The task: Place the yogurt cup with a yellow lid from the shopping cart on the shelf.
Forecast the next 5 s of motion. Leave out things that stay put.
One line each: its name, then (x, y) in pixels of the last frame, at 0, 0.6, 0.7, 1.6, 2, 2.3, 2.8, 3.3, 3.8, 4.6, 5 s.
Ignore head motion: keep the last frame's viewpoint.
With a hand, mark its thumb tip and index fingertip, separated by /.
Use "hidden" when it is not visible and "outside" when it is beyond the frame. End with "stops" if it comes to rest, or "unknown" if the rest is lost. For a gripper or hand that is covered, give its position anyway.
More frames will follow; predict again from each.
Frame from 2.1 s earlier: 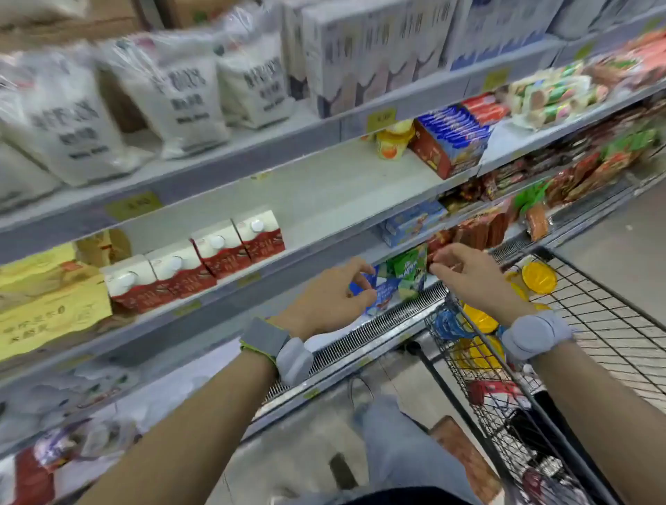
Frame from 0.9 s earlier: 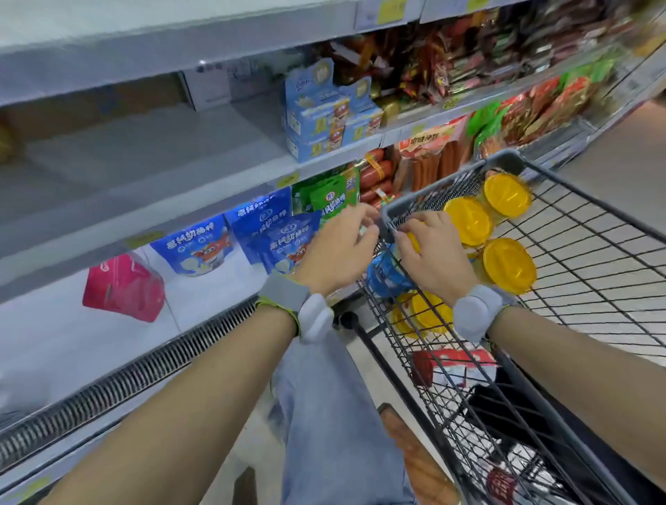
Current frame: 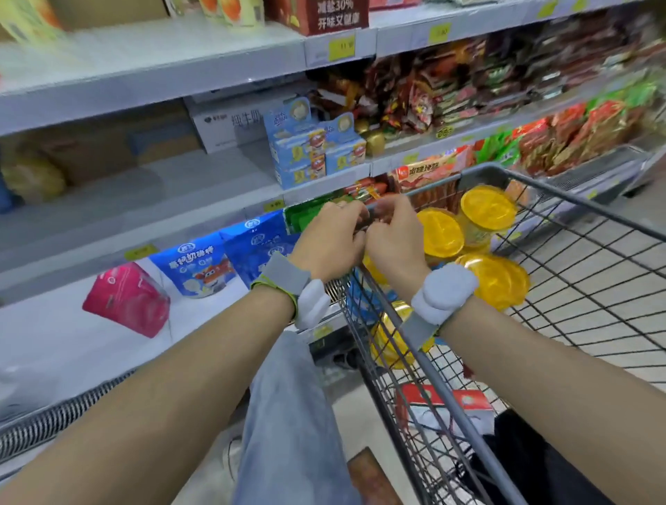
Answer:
yellow-lidded yogurt cup: (375, 271) (402, 256) (401, 255) (400, 244) (397, 226) (367, 193) (186, 116) outside outside outside outside
yellow-lidded yogurt cup: (438, 235) (423, 234) (423, 233) (425, 230) (433, 220) (434, 181) (323, 89) (113, 47) (29, 2) (44, 34) (35, 46)
gray wire shopping cart: (515, 338) (521, 325) (521, 325) (521, 325) (521, 325) (521, 325) (521, 325) (521, 325) hidden hidden hidden
left hand: (363, 233)/(364, 223) (407, 284)/(398, 233) (402, 284)/(398, 231) (408, 270)/(401, 214) (412, 253)/(398, 195) (393, 218)/(370, 160) (215, 134)/(161, 64) outside outside outside outside
right hand: (377, 226)/(375, 208) (417, 238)/(431, 212) (418, 244)/(430, 212) (419, 245)/(420, 204) (421, 233)/(430, 192) (415, 192)/(433, 148) (290, 61)/(317, 11) outside outside outside outside

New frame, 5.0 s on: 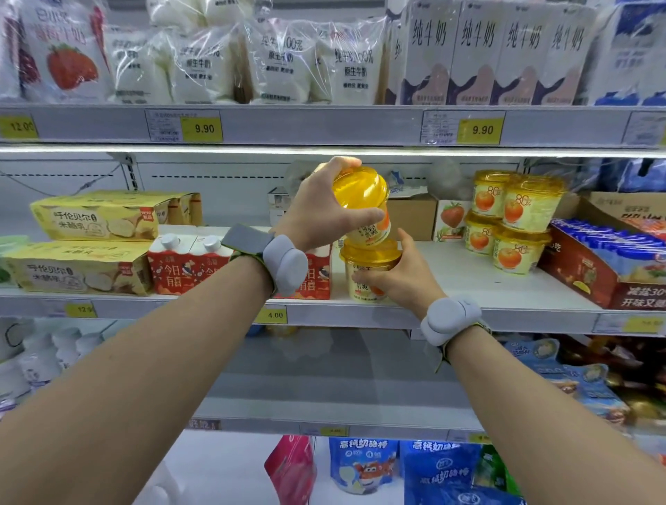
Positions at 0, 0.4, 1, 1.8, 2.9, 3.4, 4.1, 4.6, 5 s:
yellow-lidded yogurt cup: (363, 205) (371, 216) (367, 216) (365, 215) (366, 214) (368, 215) (366, 215) (353, 208) (353, 208)
left hand: (380, 212)/(358, 165) (386, 204)/(383, 184) (388, 213)/(375, 185) (380, 214)/(351, 180) (379, 214)/(348, 178) (377, 214)/(349, 180) (388, 224)/(338, 166) (514, 321)/(513, 292) outside
right hand: (352, 277)/(398, 229) (350, 279)/(378, 236) (350, 278)/(372, 238) (349, 276)/(368, 238) (345, 274)/(367, 241) (346, 274)/(368, 243) (350, 284)/(385, 242) (549, 325)/(524, 308) outside

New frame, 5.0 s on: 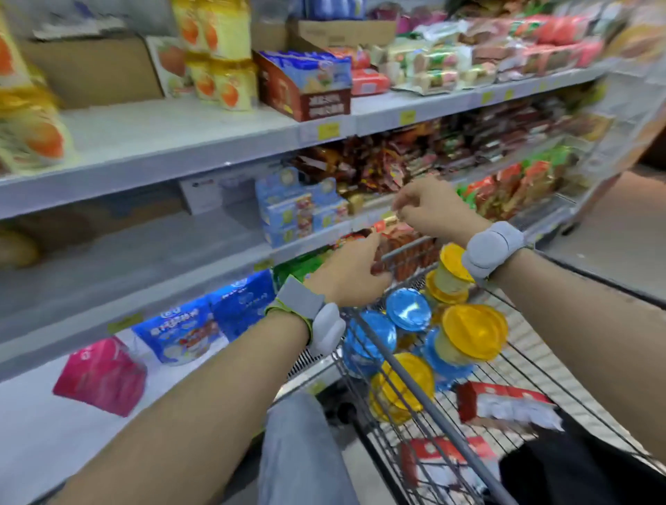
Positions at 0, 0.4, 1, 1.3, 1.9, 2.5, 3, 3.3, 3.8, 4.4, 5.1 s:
yellow-lidded yogurt cup: (454, 268) (454, 268) (451, 261) (439, 250) (408, 281) (407, 281) (404, 269) (394, 254) (321, 212) (28, 116) outside
yellow-lidded yogurt cup: (470, 334) (470, 334) (470, 334) (470, 334) (470, 334) (464, 334) (463, 327) (437, 291) (375, 235) (182, 139) (120, 84)
left hand: (394, 273)/(386, 251) (417, 324)/(410, 289) (415, 311)/(400, 290) (422, 299)/(398, 265) (410, 308)/(384, 279) (410, 309)/(382, 279) (419, 292)/(381, 267) (419, 269)/(386, 254) (324, 203)/(333, 210) (38, 89)/(131, 112) outside
right hand: (410, 215)/(398, 220) (460, 255)/(468, 245) (438, 260)/(465, 234) (430, 246)/(451, 220) (419, 266)/(438, 275) (448, 343)/(473, 312) (441, 321)/(467, 305) (421, 289)/(444, 273) (353, 200)/(382, 214) (141, 143)/(187, 82) (76, 101)/(136, 44)

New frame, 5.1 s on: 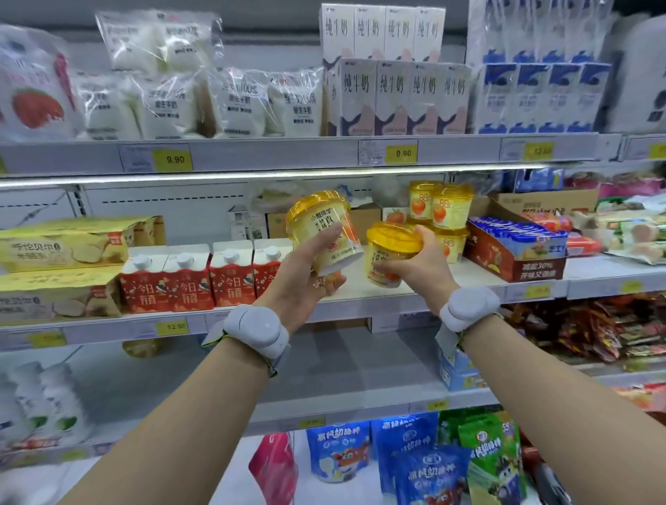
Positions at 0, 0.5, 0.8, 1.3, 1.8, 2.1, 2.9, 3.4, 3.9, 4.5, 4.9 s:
yellow-lidded yogurt cup: (324, 231) (349, 231) (369, 225) (383, 214) (375, 221) (377, 219) stops
yellow-lidded yogurt cup: (391, 253) (381, 265) (383, 271) (388, 270) (387, 270) (388, 269) (388, 269) (386, 270) (386, 270) (384, 269) (380, 269)
left hand: (344, 232)/(343, 236) (371, 244)/(356, 235) (392, 243)/(369, 229) (407, 232)/(376, 218) (392, 232)/(360, 215) (394, 231)/(366, 216) (397, 228)/(359, 212) (392, 227)/(368, 218) (391, 227)/(370, 219) (380, 226)/(369, 241) (367, 214)/(364, 190)
right hand: (371, 265)/(407, 230) (362, 278)/(382, 248) (367, 279)/(383, 250) (368, 278)/(381, 250) (369, 276)/(383, 247) (371, 275)/(384, 244) (370, 275)/(382, 243) (370, 275)/(383, 244) (369, 275)/(382, 245) (370, 277)/(380, 249) (369, 278)/(379, 249)

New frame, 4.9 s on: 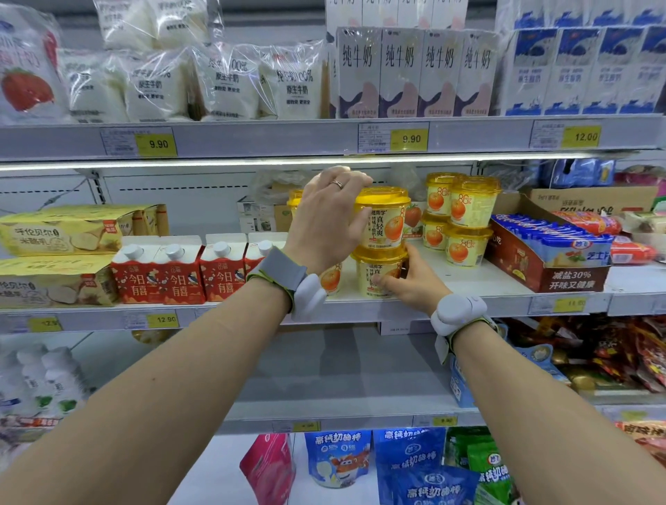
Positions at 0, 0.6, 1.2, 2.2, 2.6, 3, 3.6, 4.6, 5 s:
left hand: (366, 209)/(365, 181) (372, 203)/(365, 185) (373, 202)/(362, 190) (371, 200)/(361, 188) (371, 207)/(363, 187) (362, 223)/(366, 179) (491, 329)/(502, 317) outside outside
right hand: (370, 279)/(385, 248) (366, 280)/(381, 248) (368, 280)/(385, 244) (356, 274)/(383, 245) (359, 275)/(381, 249) (361, 276)/(383, 254) (529, 304)/(517, 292) outside outside

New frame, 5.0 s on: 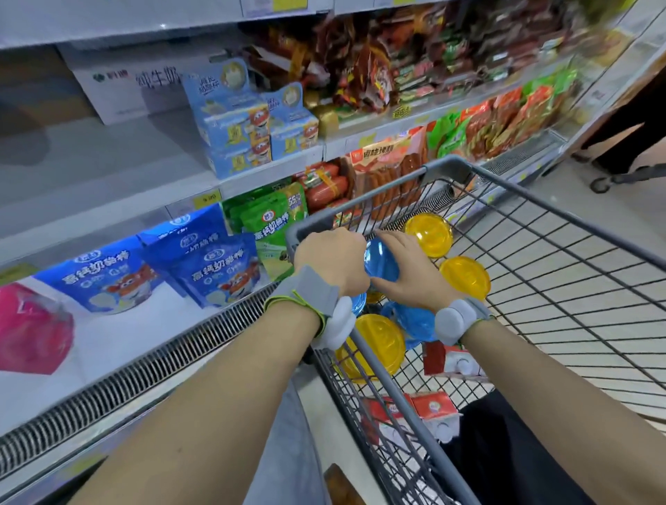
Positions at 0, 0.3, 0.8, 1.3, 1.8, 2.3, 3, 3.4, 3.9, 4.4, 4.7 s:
yellow-lidded yogurt cup: (429, 235) (429, 235) (429, 235) (421, 239) (407, 216) (388, 241) (393, 242) (391, 222) (282, 121) outside hidden
yellow-lidded yogurt cup: (465, 278) (465, 278) (465, 278) (465, 278) (465, 278) (465, 278) (451, 281) (456, 242) hidden hidden hidden
left hand: (357, 265)/(345, 265) (359, 265)/(347, 262) (352, 261)/(345, 261) (350, 258)/(346, 261) (385, 253)/(362, 230) (391, 273)/(358, 235) (387, 269)/(353, 242) (406, 249)/(360, 234) (291, 125)/(312, 149) outside unknown
right hand: (366, 276)/(376, 236) (365, 277)/(377, 233) (389, 243)/(399, 222) (407, 233)/(435, 222) (416, 206)/(433, 184) (420, 224)/(416, 237) (447, 267)/(465, 268) (442, 223)/(458, 214) (379, 114)/(401, 83) outside outside

